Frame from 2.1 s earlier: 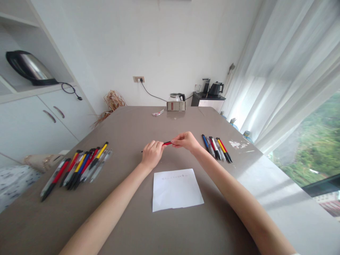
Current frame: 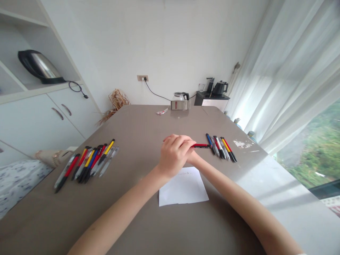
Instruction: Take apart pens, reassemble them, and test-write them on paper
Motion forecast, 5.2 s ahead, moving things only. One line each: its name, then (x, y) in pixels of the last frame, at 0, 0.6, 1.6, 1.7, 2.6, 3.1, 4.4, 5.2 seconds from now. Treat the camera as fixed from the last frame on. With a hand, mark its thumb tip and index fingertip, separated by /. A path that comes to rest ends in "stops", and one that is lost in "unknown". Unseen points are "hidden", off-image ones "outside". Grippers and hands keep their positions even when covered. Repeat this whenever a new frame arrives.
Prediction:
red pen with black clip: (192, 146) (205, 155) (192, 165) stops
left hand: (193, 147)/(194, 143) (211, 230)/(197, 190) (211, 230)/(201, 193) unknown
right hand: (175, 142)/(171, 143) (182, 153)/(188, 156) (179, 172)/(183, 175) stops

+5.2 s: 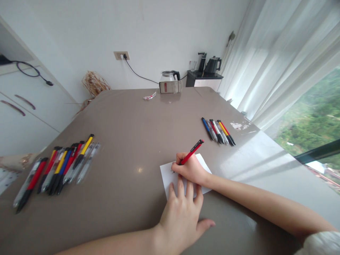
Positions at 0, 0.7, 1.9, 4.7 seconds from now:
red pen with black clip: (189, 156) (189, 155) (206, 138) (216, 127)
right hand: (176, 166)/(182, 168) (177, 166)/(182, 168) (185, 140)/(183, 139) (210, 129)/(214, 130)

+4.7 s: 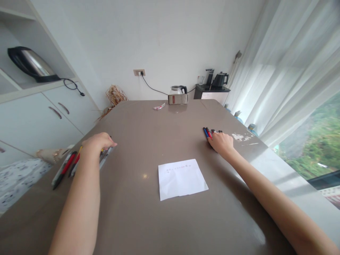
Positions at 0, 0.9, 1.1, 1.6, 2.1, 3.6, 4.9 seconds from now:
clear pen barrel: hidden (124, 141) (149, 130) (183, 142) stops
translucent white pen grip: hidden (117, 157) (124, 155) (143, 150) (171, 143) (170, 139) (172, 143)
right hand: (210, 137)/(215, 139) (198, 138)/(202, 142) (192, 139)/(196, 145) (189, 142)/(188, 145) (197, 136)/(194, 142) (193, 138)/(191, 145) (191, 139)/(187, 144)

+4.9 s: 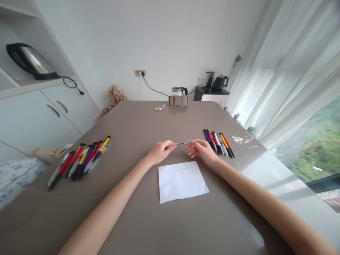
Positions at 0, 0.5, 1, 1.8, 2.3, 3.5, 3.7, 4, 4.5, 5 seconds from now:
translucent white pen grip: (173, 145) (171, 141) (172, 139) (169, 141) (171, 141) (159, 135) (157, 135) (156, 136) (156, 140) (163, 139)
black ink refill: (180, 144) (180, 142) (181, 140) (179, 142) (180, 141) (170, 137) (167, 137) (166, 141) (162, 150) (169, 150)
left hand: (175, 147)/(174, 148) (168, 140)/(168, 144) (170, 141)/(169, 137) (165, 137)/(164, 145) (170, 143)/(169, 139) (157, 133)/(158, 136) (153, 132)/(156, 136) (152, 132)/(155, 136) (160, 136)/(157, 134) (169, 142)/(165, 134)

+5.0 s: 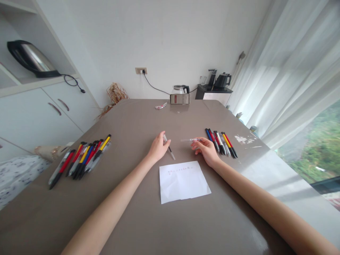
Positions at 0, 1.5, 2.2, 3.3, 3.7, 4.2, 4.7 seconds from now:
clear pen barrel: (190, 140) (194, 137) (196, 137) (199, 141) (195, 145) (198, 145) (198, 143)
left hand: (170, 142)/(166, 133) (187, 148)/(188, 148) (186, 148)/(187, 148) (182, 146)/(185, 146) (184, 147)/(185, 148) (191, 146)/(188, 147) (193, 146)/(189, 147)
right hand: (196, 141)/(194, 141) (197, 138)/(201, 131) (202, 136)/(203, 129) (197, 142)/(195, 141) (192, 147)/(192, 146) (200, 140)/(195, 143) (199, 141)/(196, 140)

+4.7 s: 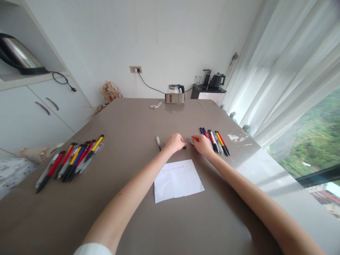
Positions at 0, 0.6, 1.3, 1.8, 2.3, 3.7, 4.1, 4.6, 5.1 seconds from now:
translucent white pen grip: (158, 140) (158, 140) (157, 139) (154, 134) (154, 132) (166, 132) (163, 133) (168, 136) (172, 146)
black ink refill: (160, 148) (160, 148) (161, 152) (159, 146) (161, 146) (171, 141) (177, 144) (180, 148) (180, 148)
left hand: (187, 145)/(184, 146) (184, 138)/(182, 140) (163, 139)/(156, 142) (158, 133)/(157, 139) (158, 134)/(156, 134) (171, 140)/(169, 138) (170, 140)/(168, 138) (172, 140)/(171, 140) (174, 143)/(173, 145)
right hand: (194, 140)/(191, 139) (190, 138)/(190, 136) (160, 148)/(164, 148) (163, 151)/(164, 151) (169, 151)/(170, 155) (172, 142)/(175, 143) (179, 145)/(179, 143) (177, 137)/(181, 139) (171, 138)/(174, 143)

